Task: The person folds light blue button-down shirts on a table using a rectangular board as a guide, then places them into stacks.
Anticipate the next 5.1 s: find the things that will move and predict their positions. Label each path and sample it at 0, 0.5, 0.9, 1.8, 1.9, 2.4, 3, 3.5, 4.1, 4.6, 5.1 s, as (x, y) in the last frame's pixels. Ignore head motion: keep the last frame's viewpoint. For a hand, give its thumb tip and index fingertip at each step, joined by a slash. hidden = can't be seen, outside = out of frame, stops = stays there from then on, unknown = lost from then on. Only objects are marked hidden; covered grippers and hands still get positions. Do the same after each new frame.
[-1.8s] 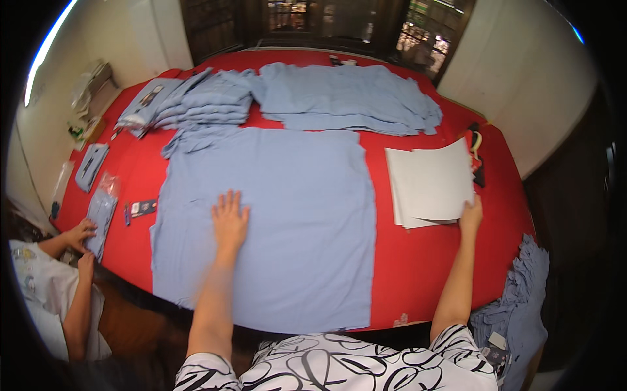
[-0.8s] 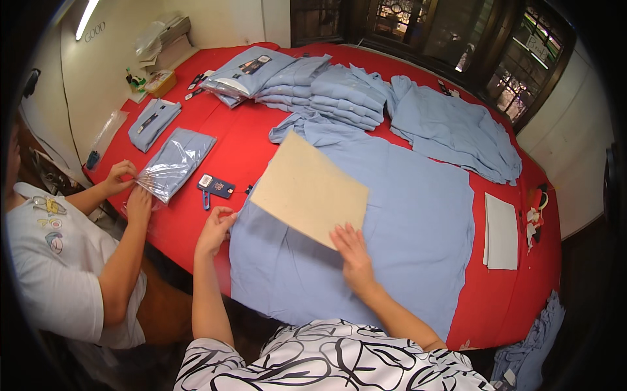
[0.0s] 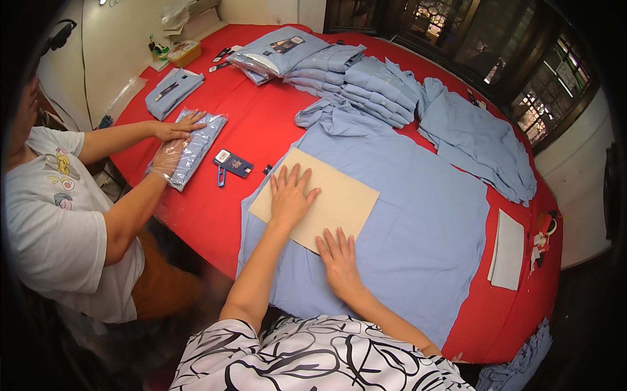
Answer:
rectangular cardboard folding board: (315, 200) (321, 199) (314, 201) (315, 197) (315, 197) (313, 197) (276, 163) stops
light blue button-down shirt: (367, 225) (372, 225) (370, 230) (370, 230) (370, 230) (370, 230) (370, 230) (370, 230) (375, 222) (347, 234) (354, 239)
left hand: (314, 189)/(307, 171) (296, 138)/(289, 137) (282, 134)/(276, 131) (309, 186)/(294, 164) (310, 186)/(294, 165) (302, 183)/(293, 165) (299, 182)/(287, 164) (300, 181)/(288, 163) (316, 198)/(294, 168) (287, 192)/(283, 165) (292, 194)/(298, 185)
right hand: (329, 260)/(321, 238) (327, 261)/(320, 239) (326, 258)/(318, 237) (327, 255)/(315, 235) (327, 255)/(315, 235) (325, 255)/(315, 235) (448, 295)/(461, 285) (452, 307)/(465, 300) (373, 143)/(374, 131) (326, 142)/(326, 129) (417, 182)/(407, 167)

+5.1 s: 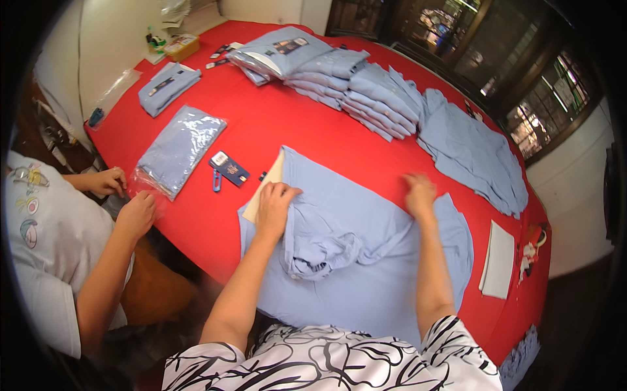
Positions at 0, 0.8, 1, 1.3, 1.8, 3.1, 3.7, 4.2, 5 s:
light blue button-down shirt: (353, 249) (375, 266) (370, 264) (365, 263) (367, 267) (357, 263) (366, 263) (366, 269) (351, 264)
left hand: (290, 202)/(297, 193) (288, 211)/(291, 193) (290, 213)/(290, 192) (291, 213)/(291, 191) (287, 209)/(294, 191) (296, 222)/(296, 200) (299, 222)/(300, 200) (296, 220)/(296, 199) (293, 186)/(295, 192)
right hand: (415, 193)/(406, 177) (462, 255)/(470, 245) (459, 250)/(475, 252) (442, 291)/(457, 286) (341, 266)/(332, 257) (264, 330)/(269, 332) (383, 253)/(391, 250) (423, 288)/(438, 282) (263, 332)/(273, 335)

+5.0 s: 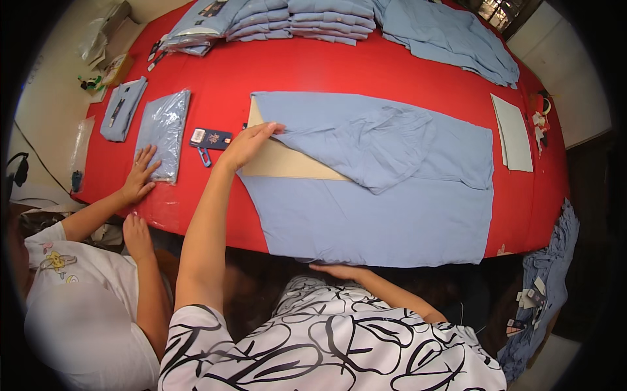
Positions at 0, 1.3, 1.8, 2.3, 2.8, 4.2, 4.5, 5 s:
light blue button-down shirt: (367, 176) (390, 141) (377, 138) (355, 139) (356, 125) (376, 137) (375, 144) (379, 135)
left hand: (275, 123)/(281, 130) (279, 121)/(275, 113) (272, 123)/(266, 117) (284, 127)/(274, 119) (282, 125)/(271, 119) (269, 129)/(276, 116) (352, 137)/(356, 112) (373, 144)/(371, 116)
right hand: (314, 282)/(325, 281) (508, 142)/(506, 146) (476, 153)/(489, 148) (306, 70)/(305, 56) (344, 24)/(328, 20) (430, 141)/(436, 134) (479, 170)/(493, 172) (452, 150)/(461, 142)

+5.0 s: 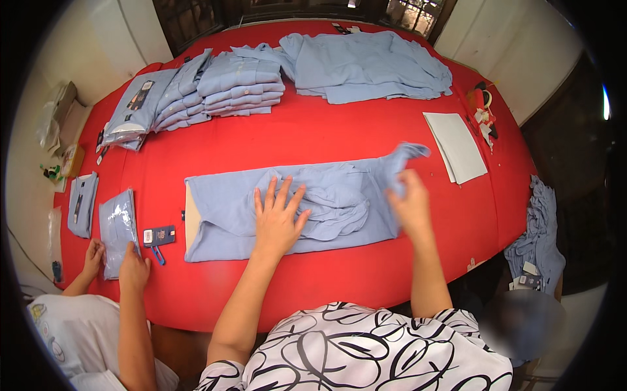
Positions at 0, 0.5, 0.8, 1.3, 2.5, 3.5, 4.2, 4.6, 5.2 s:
light blue button-down shirt: (306, 207) (290, 209) (289, 209) (291, 210) (258, 203) (254, 213) (271, 219) (275, 215) (284, 205)
left hand: (306, 213)/(297, 186) (319, 213)/(317, 196) (339, 208)/(344, 195) (366, 178)/(372, 175) (240, 174)/(236, 160) (209, 210)/(205, 215) (224, 235)/(212, 233) (231, 247)/(227, 245) (295, 268)/(287, 253)
right hand: (389, 195)/(398, 183) (396, 196)/(394, 186) (388, 192)/(383, 182) (399, 206)/(398, 201) (281, 263)/(278, 217) (296, 213)/(299, 213) (318, 201)/(318, 187) (327, 198)/(325, 195) (282, 210)/(283, 181)

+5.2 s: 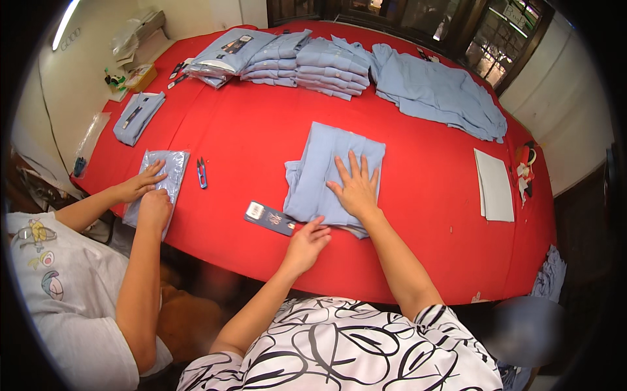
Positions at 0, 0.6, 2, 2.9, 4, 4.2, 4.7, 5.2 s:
rectangular cardboard folding board: (251, 155) (251, 155) (251, 155) hidden (365, 149) (377, 130) hidden hidden
light blue button-down shirt: (335, 178) (341, 176) (336, 176) (342, 181) (391, 156) (389, 186) (371, 198) (372, 194)
left hand: (325, 235)/(322, 220) (312, 170)/(301, 161) (305, 194)/(293, 191) (297, 213)/(288, 205) (308, 170)/(307, 159) (334, 134)/(337, 119) (341, 150)/(339, 147) (336, 158)/(338, 143)
right hand: (332, 181)/(341, 157) (331, 231)/(328, 215) (365, 225)/(371, 216) (372, 226)/(382, 224) (435, 151)/(434, 125) (431, 142)/(431, 140) (402, 163)/(405, 159) (351, 200)/(361, 181)

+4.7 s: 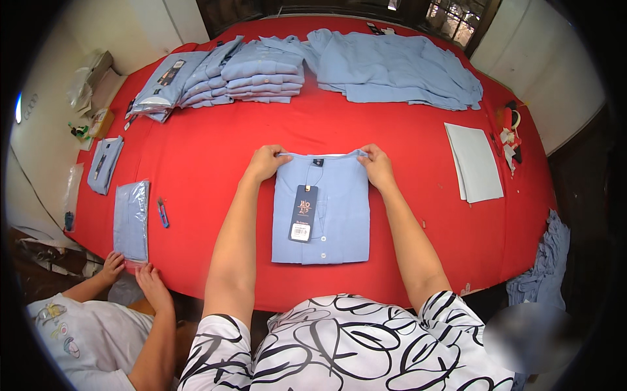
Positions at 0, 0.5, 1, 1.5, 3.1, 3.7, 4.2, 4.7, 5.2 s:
light blue button-down shirt: (321, 208) (316, 208) (317, 208) (319, 206) (203, 140) (195, 139) stops
light blue button-down shirt: (395, 66) (395, 66) (395, 66) (395, 66) (395, 66) (379, 59) (365, 226) (328, 252) (279, 272)
left hand: (288, 159)/(286, 155) (283, 169)/(283, 151) (274, 169)/(276, 158) (286, 183)/(285, 158) (183, 125)/(186, 106) (237, 140)/(239, 134) (331, 189)/(328, 174) (294, 228)/(278, 214) (189, 256)/(186, 253)
right hand: (359, 157)/(362, 151) (300, 214)/(307, 192) (359, 174)/(357, 164) (355, 184)/(355, 163) (233, 122)/(230, 106) (340, 95)/(341, 97) (408, 220)/(407, 214) (320, 251)/(316, 248) (387, 275)/(387, 274)

